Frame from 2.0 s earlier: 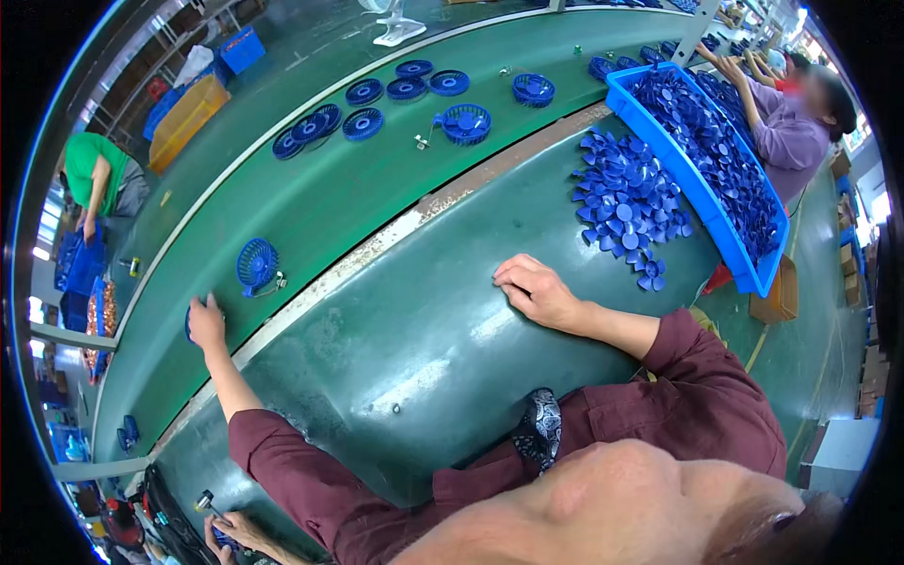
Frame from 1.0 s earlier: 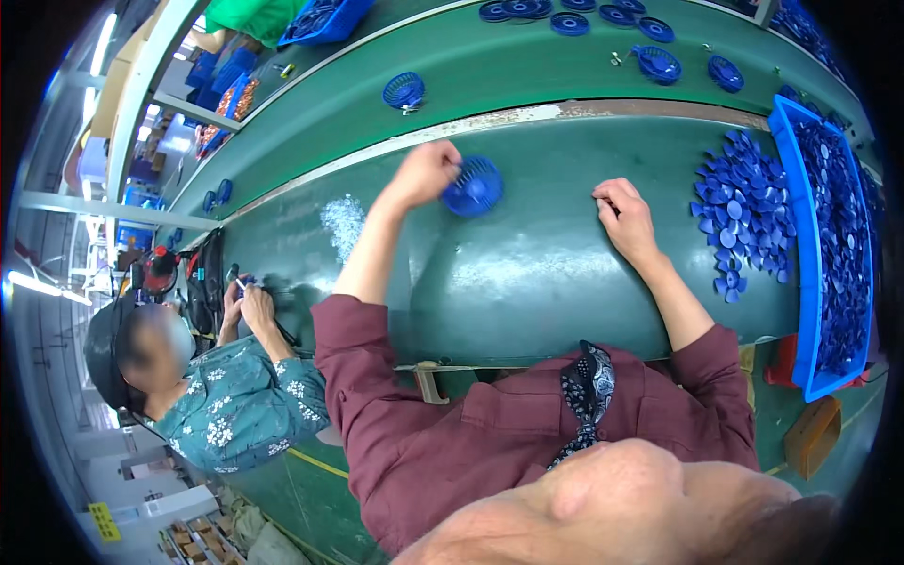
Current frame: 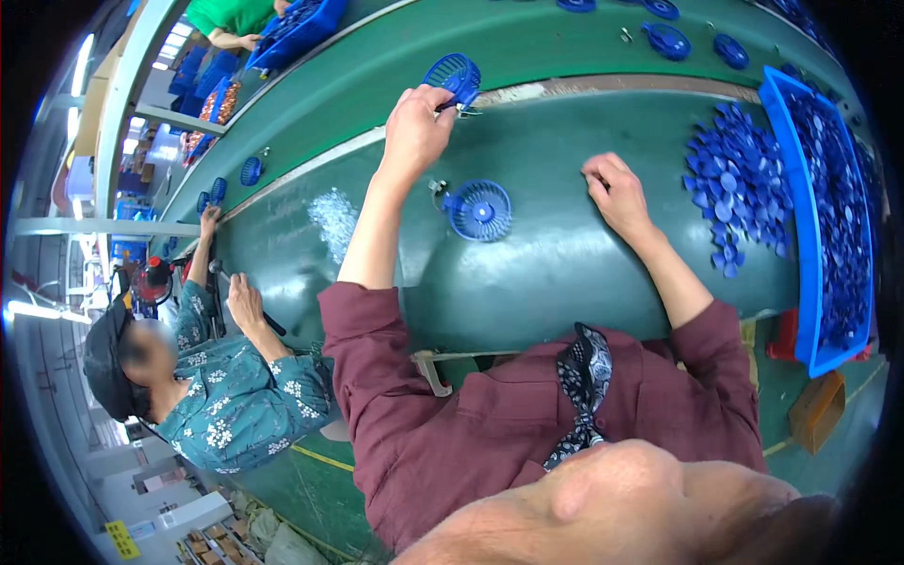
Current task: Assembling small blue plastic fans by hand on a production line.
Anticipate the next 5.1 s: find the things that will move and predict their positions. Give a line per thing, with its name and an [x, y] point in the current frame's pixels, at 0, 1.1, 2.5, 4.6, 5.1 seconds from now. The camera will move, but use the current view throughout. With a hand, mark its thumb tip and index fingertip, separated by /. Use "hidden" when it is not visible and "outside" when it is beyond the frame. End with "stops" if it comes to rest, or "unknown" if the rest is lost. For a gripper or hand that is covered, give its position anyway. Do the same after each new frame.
blue fan housing with grille: [453, 79] [554, 204] [592, 186] [642, 273] [647, 240]
blue fan blade: hidden hidden [753, 210] [669, 283] [661, 246]
left hand: [450, 113]/[448, 100] [535, 215]/[544, 208] [540, 136]/[541, 133] [568, 219]/[564, 204] [530, 197]/[519, 175]
right hand: [594, 179]/[590, 173] [569, 239]/[563, 219] [724, 185]/[728, 168] [576, 244]/[585, 208] [577, 204]/[593, 187]

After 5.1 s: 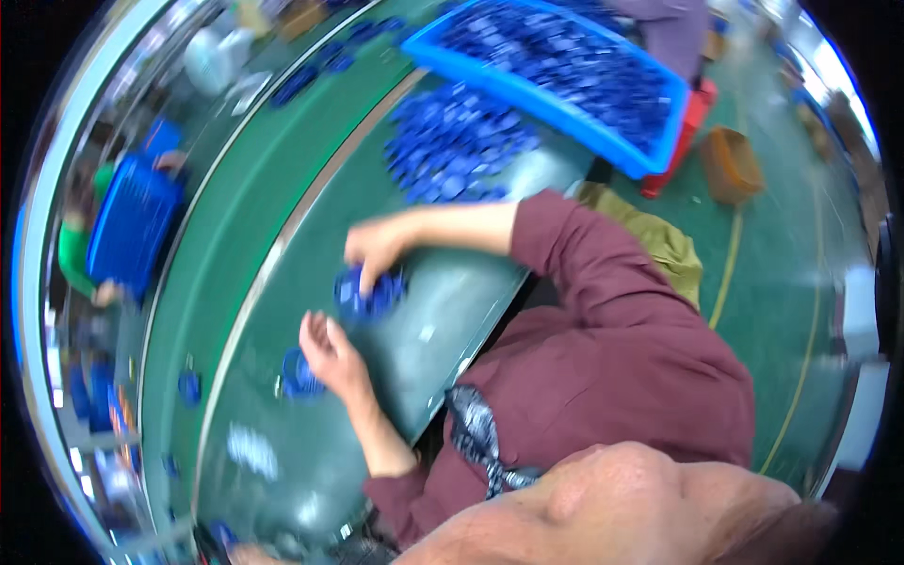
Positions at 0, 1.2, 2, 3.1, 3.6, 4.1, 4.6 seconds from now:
blue fan housing with grille: [299, 373] [361, 335] [345, 302] [353, 253] [281, 171] stops
blue fan housing with grille: [370, 290] [362, 92] stops
blue fan housing with grille: [189, 386] [189, 386] [189, 386] [189, 386] [189, 386] [221, 290] [299, 329]
blue fan blade: [369, 288] [360, 93] stops
blue fan blade: hidden [418, 188] [398, 224] [351, 250] [282, 170] stops
left hand: [329, 324]/[313, 315] [333, 328]/[328, 329] [310, 319]/[327, 304] [335, 308]/[321, 301] [279, 312]/[263, 309] [228, 312]/[222, 310] [289, 235]/[285, 234]
right hand: [365, 295]/[369, 271] [409, 202]/[401, 198] [383, 256]/[371, 237] [340, 273]/[347, 260] [404, 264]/[404, 258] [547, 69]/[550, 62] [508, 8]/[525, 2]

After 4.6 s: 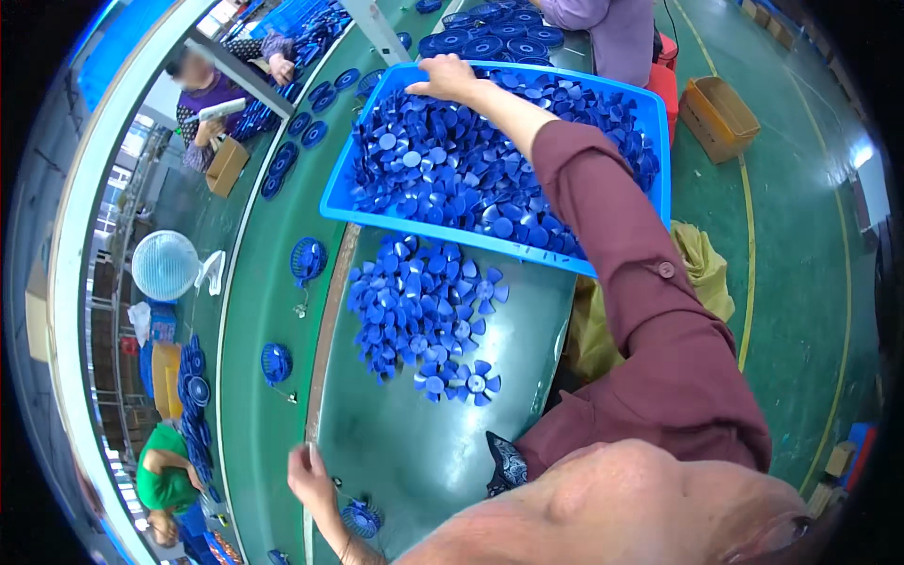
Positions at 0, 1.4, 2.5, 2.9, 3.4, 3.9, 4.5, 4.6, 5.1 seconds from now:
handful of blue fan blades: hidden [448, 161] [434, 156] [366, 262] [382, 413] [389, 402] hidden hidden hidden
left hand: [313, 448]/[310, 445] [407, 180]/[367, 163] [435, 151]/[404, 133] [362, 244]/[334, 219] [383, 421]/[355, 401] [356, 366]/[327, 343] [398, 138]/[365, 141] [400, 136]/[370, 139] [405, 133]/[385, 133]
right hand: [409, 94]/[426, 72] [528, 180]/[508, 120] [450, 172]/[433, 125] [385, 247]/[357, 209] [402, 392]/[356, 371] [465, 160]/[444, 110] [479, 164]/[457, 107] [476, 168]/[454, 106] [430, 177]/[422, 106]

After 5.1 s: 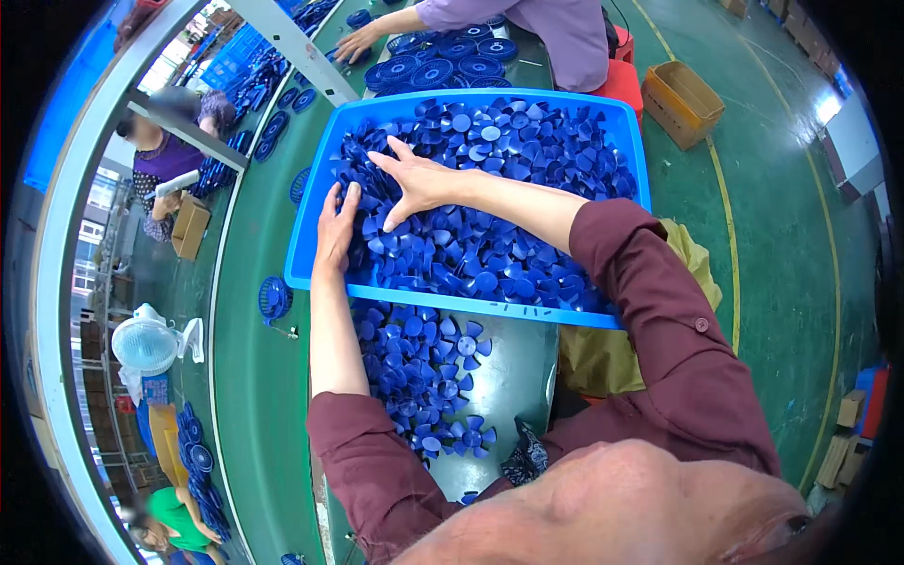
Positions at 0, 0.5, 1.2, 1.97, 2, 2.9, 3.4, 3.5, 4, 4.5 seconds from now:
blue fan housing with grille: [292, 559] [292, 559] [292, 559] [292, 559] [292, 559] [292, 559] [292, 559] [283, 545] outside outside
blue fan blade: hidden hidden hidden hidden hidden hidden [462, 480] [462, 480] [484, 492] [473, 494]
handful of blue fan blades: [369, 191] [363, 204] [327, 243] [367, 503] [369, 503] [402, 515] [401, 520] hidden hidden hidden
left hand: [358, 186]/[339, 184] [365, 186]/[340, 184] [315, 213]/[290, 199] [383, 502]/[341, 486] [389, 505]/[349, 490] [474, 501]/[453, 496] [298, 531]/[298, 532] [282, 520]/[288, 525] [312, 542]/[314, 535] [358, 562]/[363, 552]
right hand: [391, 231]/[372, 152] [368, 240]/[350, 168] [329, 277]/[296, 187] [395, 500]/[342, 482] [398, 496]/[345, 481] [375, 500]/[353, 495] [362, 499]/[357, 500] [372, 510]/[365, 509] [501, 506]/[486, 512] [485, 506]/[467, 502]

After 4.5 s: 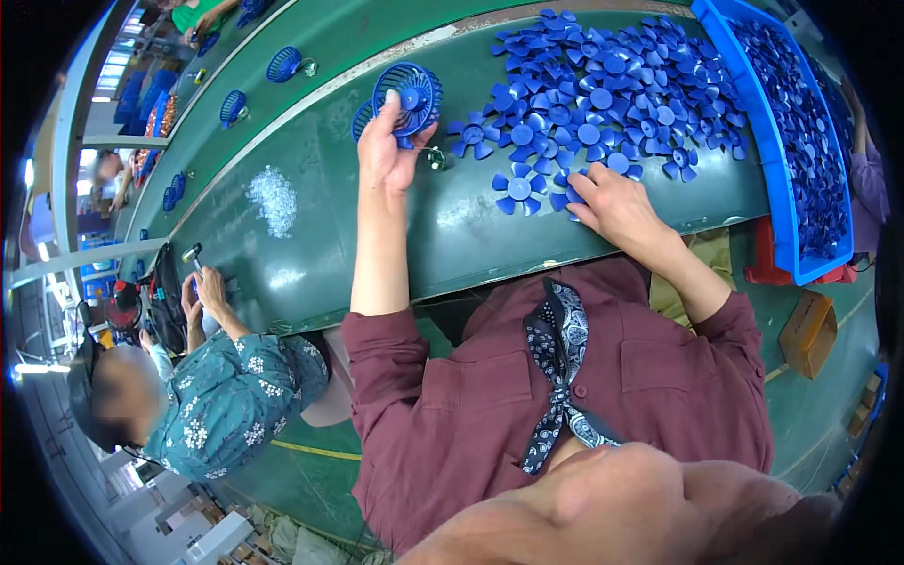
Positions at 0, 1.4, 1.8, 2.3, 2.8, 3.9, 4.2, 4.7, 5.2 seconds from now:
blue fan housing with grille: [366, 123] [366, 123] [382, 120] [401, 104] [447, 120] [430, 121] [421, 47] outside outside
blue fan housing with grille: [407, 99] [456, 110] outside stops
blue fan housing with grille: [233, 106] [233, 106] [233, 106] [233, 106] [233, 106] [233, 106] [233, 106] [233, 106] [294, 38]
blue fan blade: [572, 195] [476, 98] outside stops
blue fan blade: [518, 188] [518, 188] [518, 188] [514, 188] [467, 110] [466, 105] [450, 41] outside outside
blue fan blade: [473, 136] [473, 136] [473, 136] [473, 136] [473, 136] [473, 136] [473, 136] [460, 137] [450, 165]
left hand: [393, 96]/[411, 98] [455, 102]/[453, 93] [368, 109]/[350, 112] [391, 97]/[410, 97] [439, 91]/[469, 97] [463, 105]/[453, 88] [414, 98]/[404, 92] [440, 107]/[435, 100] [366, 41]/[347, 33]
right hand: [579, 211]/[579, 187] [467, 111]/[479, 96] [492, 16]/[499, 20] [532, 205]/[522, 179] [486, 124]/[480, 95] [473, 114]/[485, 83] [462, 41]/[476, 31] [479, 164]/[466, 147] [474, 185]/[458, 164]

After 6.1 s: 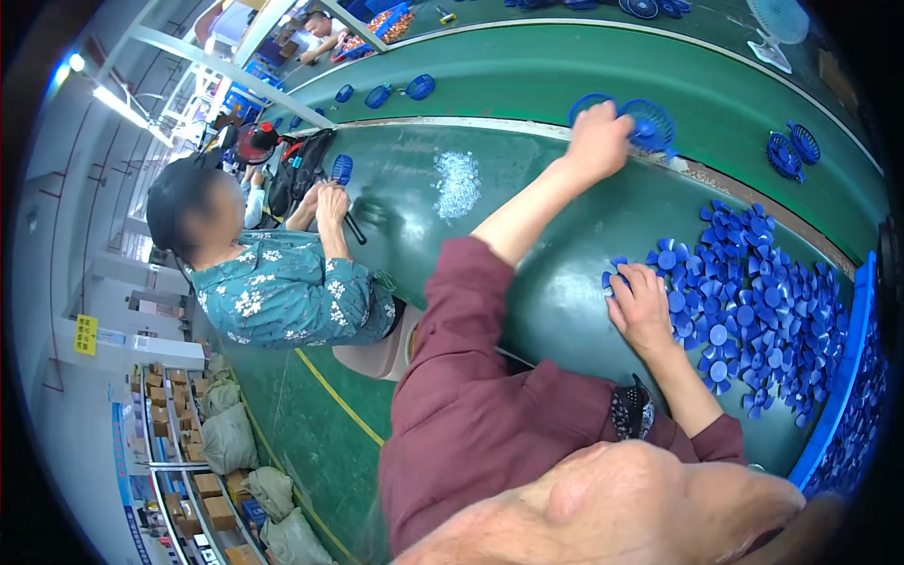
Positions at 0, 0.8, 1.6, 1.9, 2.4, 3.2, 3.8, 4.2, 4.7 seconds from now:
blue fan housing with grille: [646, 127] [551, 207] [584, 245] [583, 260] [565, 276] [708, 154] [722, 143] stops
blue fan housing with grille: [590, 112] [508, 206] [503, 212] [503, 212] [503, 212] [508, 205] [574, 214] [583, 213] [612, 241]
blue fan blade: [619, 278] [647, 250] [617, 290] [621, 283] [624, 239] [721, 134] [745, 114] [745, 114] hidden
blue fan blade: hidden hidden hidden hidden hidden hidden [763, 216] [756, 216] [624, 234]
left hand: [622, 138]/[625, 136] [567, 164]/[567, 160] [587, 188]/[615, 195] [603, 197]/[625, 209] [629, 233]/[633, 224] [553, 186]/[535, 174] [565, 198]/[554, 196] [578, 183]/[595, 196] [602, 202]/[627, 219]
right hand: [615, 304]/[616, 281] [660, 230]/[668, 238] [620, 303]/[631, 287] [623, 296]/[634, 271] [630, 253]/[637, 232] [735, 157]/[752, 150] [763, 233]/[765, 221] [752, 228]/[763, 223] [630, 251]/[639, 233]

